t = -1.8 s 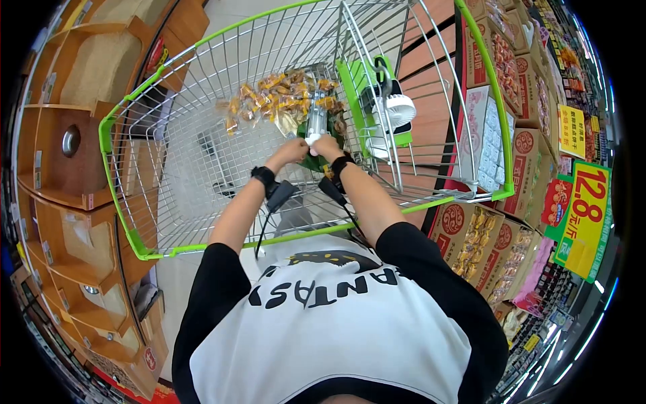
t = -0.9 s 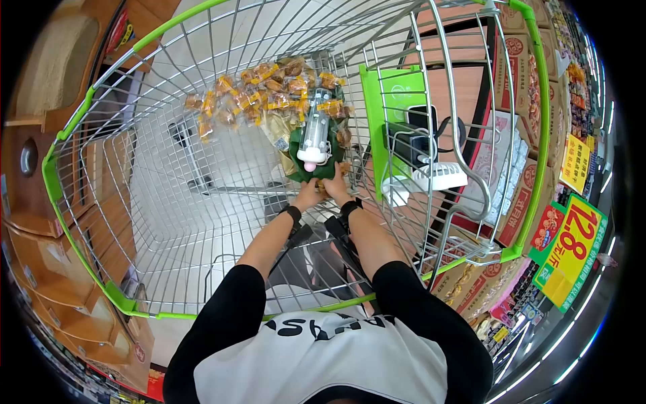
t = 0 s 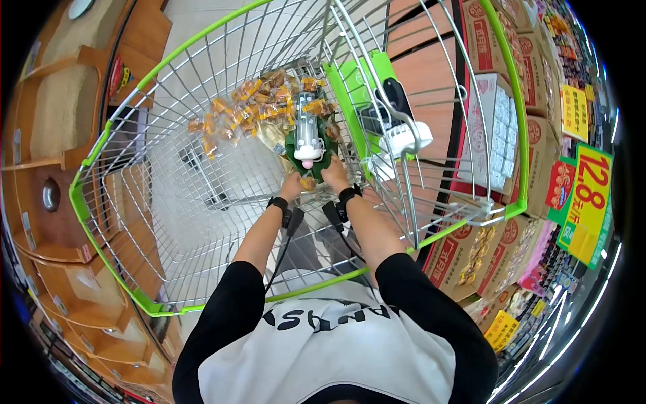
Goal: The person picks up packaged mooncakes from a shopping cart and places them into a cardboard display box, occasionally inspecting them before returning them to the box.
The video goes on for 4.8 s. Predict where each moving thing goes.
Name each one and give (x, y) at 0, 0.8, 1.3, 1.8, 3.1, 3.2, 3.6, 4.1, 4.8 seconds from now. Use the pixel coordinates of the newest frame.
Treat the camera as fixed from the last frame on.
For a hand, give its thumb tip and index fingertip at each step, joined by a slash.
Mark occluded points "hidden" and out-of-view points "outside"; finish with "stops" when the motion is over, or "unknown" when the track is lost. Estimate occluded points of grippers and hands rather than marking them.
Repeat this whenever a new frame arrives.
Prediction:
yellow-wrapped mooncake: (307, 184) (243, 173) (211, 176) (362, 258) (460, 302) (459, 299) (460, 305) (491, 270) (496, 232)
yellow-wrapped mooncake: hidden (261, 111) (294, 173) (454, 294) (476, 312) (472, 316) (465, 314) (473, 286) (488, 247)
left hand: (299, 179)/(298, 178) (245, 171)/(246, 169) (211, 169)/(209, 167) (365, 245)/(366, 229) (469, 302)/(470, 290) (463, 305)/(463, 291) (465, 307)/(465, 298) (493, 267)/(496, 262) (494, 234)/(495, 228)
right hand: (321, 168)/(330, 156) (272, 137)/(270, 122) (291, 225)/(285, 208) (443, 306)/(458, 303) (459, 325)/(475, 320) (458, 324)/(480, 317) (459, 317)/(474, 308) (471, 290)/(477, 278) (488, 250)/(490, 240)

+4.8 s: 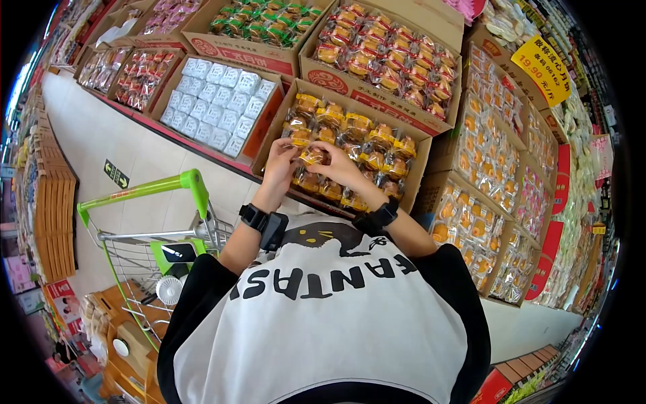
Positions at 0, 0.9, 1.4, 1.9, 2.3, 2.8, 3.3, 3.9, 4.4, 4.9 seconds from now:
yellow-wrapped mooncake: (299, 135) (300, 123) stops
yellow-wrapped mooncake: (314, 156) (308, 140) (323, 133) stops
left hand: (295, 144)/(292, 137) (295, 130)/(295, 119) (296, 126)/(295, 118) (303, 134)/(299, 113) (299, 133)/(298, 116) (302, 136)/(297, 114) (306, 139)/(305, 116) (305, 136)/(305, 114) (306, 136)/(307, 114) (300, 138)/(299, 114)
right hand: (308, 167)/(312, 143) (305, 147)/(312, 123) (322, 144)/(327, 121) (320, 139)/(323, 122) (322, 140)/(327, 124) (322, 140)/(331, 133) (323, 140)/(330, 127) stops

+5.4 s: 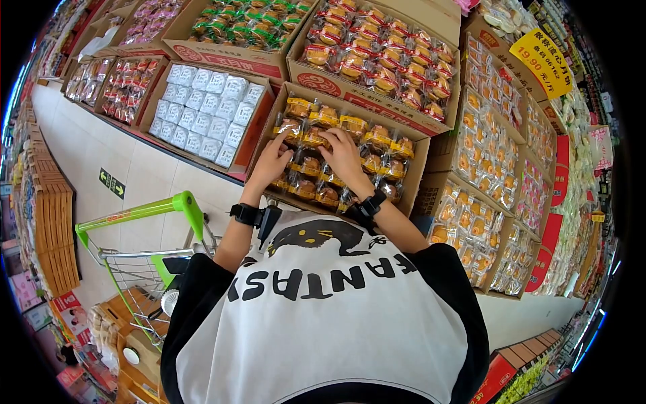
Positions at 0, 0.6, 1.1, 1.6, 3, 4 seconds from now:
yellow-wrapped mooncake: (290, 129) (284, 161) stops
yellow-wrapped mooncake: (316, 136) (310, 159) stops
left hand: (290, 150)/(288, 128) (278, 176)/(282, 160) (286, 219)/(290, 204) (293, 266)/(294, 255) (198, 357)/(196, 352) (219, 315)/(215, 312)
right hand: (321, 146)/(322, 133) (335, 157)/(336, 150) (343, 211)/(342, 203) (336, 256)/(329, 250) (201, 346)/(199, 345) (215, 315)/(208, 308)

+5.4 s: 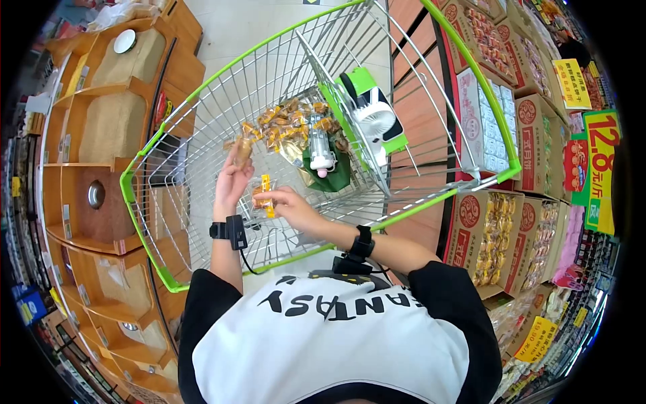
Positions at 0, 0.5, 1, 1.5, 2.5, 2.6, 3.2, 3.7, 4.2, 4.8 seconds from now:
yellow-wrapped mooncake: (243, 148) (326, 176) (451, 211) (497, 247) (514, 260) (511, 257) (501, 263) (502, 262) (499, 249) (500, 248)
yellow-wrapped mooncake: (263, 196) (374, 223) (476, 233) (504, 255) (512, 273) (507, 268) (492, 275) (493, 279) (494, 285) (496, 267)
left hand: (240, 164)/(239, 140) (312, 179)/(316, 155) (435, 196)/(432, 206) (493, 231)/(489, 238) (514, 258)/(521, 239) (513, 253)/(519, 239) (494, 264)/(505, 256) (494, 263)/(504, 256) (491, 249)/(504, 251) (493, 245)/(504, 252)
right hand: (278, 208)/(256, 194) (381, 242)/(373, 232) (471, 254)/(478, 236) (504, 267)/(512, 251) (511, 273)/(515, 275) (505, 268)/(504, 267) (499, 274)/(493, 267) (497, 275)/(492, 273) (497, 283)/(494, 283) (490, 268)/(503, 266)

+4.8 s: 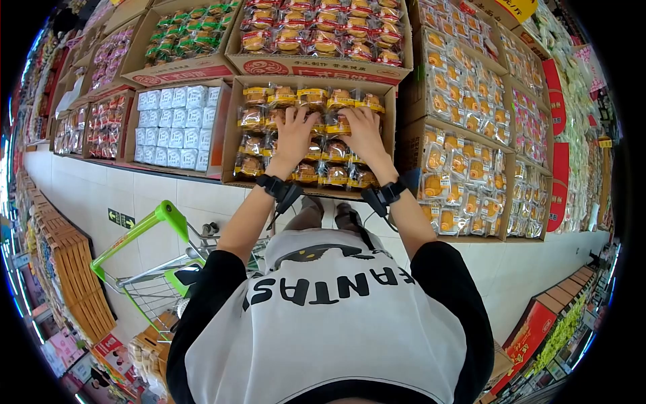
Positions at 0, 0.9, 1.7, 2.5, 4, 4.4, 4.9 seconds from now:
left hand: (307, 131)/(317, 111) (310, 151)/(316, 128) (314, 153)/(316, 130) (295, 166)/(298, 155) (206, 370)/(197, 367) (219, 365)/(214, 363) (234, 330)/(228, 329)
right hand: (343, 134)/(342, 110) (345, 132)/(341, 113) (343, 143)/(341, 118) (359, 142)/(357, 128) (253, 341)/(246, 338) (250, 360)/(245, 358) (235, 323)/(221, 315)

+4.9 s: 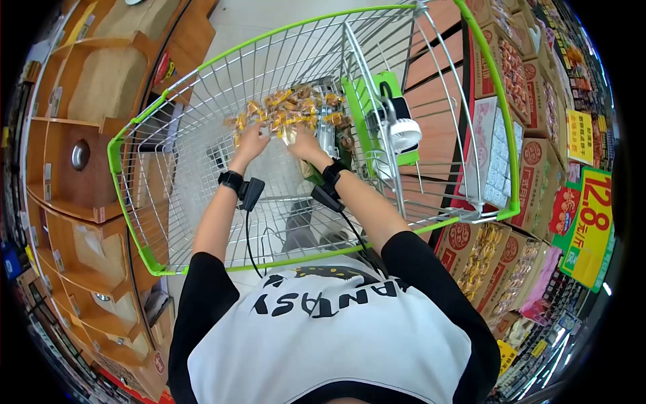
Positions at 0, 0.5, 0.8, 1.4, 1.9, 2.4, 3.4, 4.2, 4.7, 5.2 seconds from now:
yellow-wrapped mooncake: hidden (270, 111) (276, 112) (269, 151) (259, 157) (327, 218) (456, 297) (484, 285) (489, 259) (492, 251)
yellow-wrapped mooncake: hidden (307, 104) (308, 105) (295, 132) (282, 154) (364, 271) (461, 323) (486, 298) (473, 307) (466, 300)
left hand: (266, 134)/(265, 121) (283, 121)/(280, 105) (287, 120)/(285, 106) (276, 145)/(276, 145) (262, 145)/(270, 145) (340, 243)/(341, 204) (463, 298)/(465, 292) (477, 296)/(486, 286) (483, 263)/(493, 259) (487, 250)/(498, 249)
right hand: (287, 143)/(295, 121) (301, 124)/(302, 104) (299, 122)/(303, 105) (285, 148)/(289, 137) (282, 174)/(276, 154) (357, 284)/(361, 272) (454, 331)/(469, 319) (485, 302)/(490, 298) (470, 306)/(476, 307) (460, 302)/(468, 300)

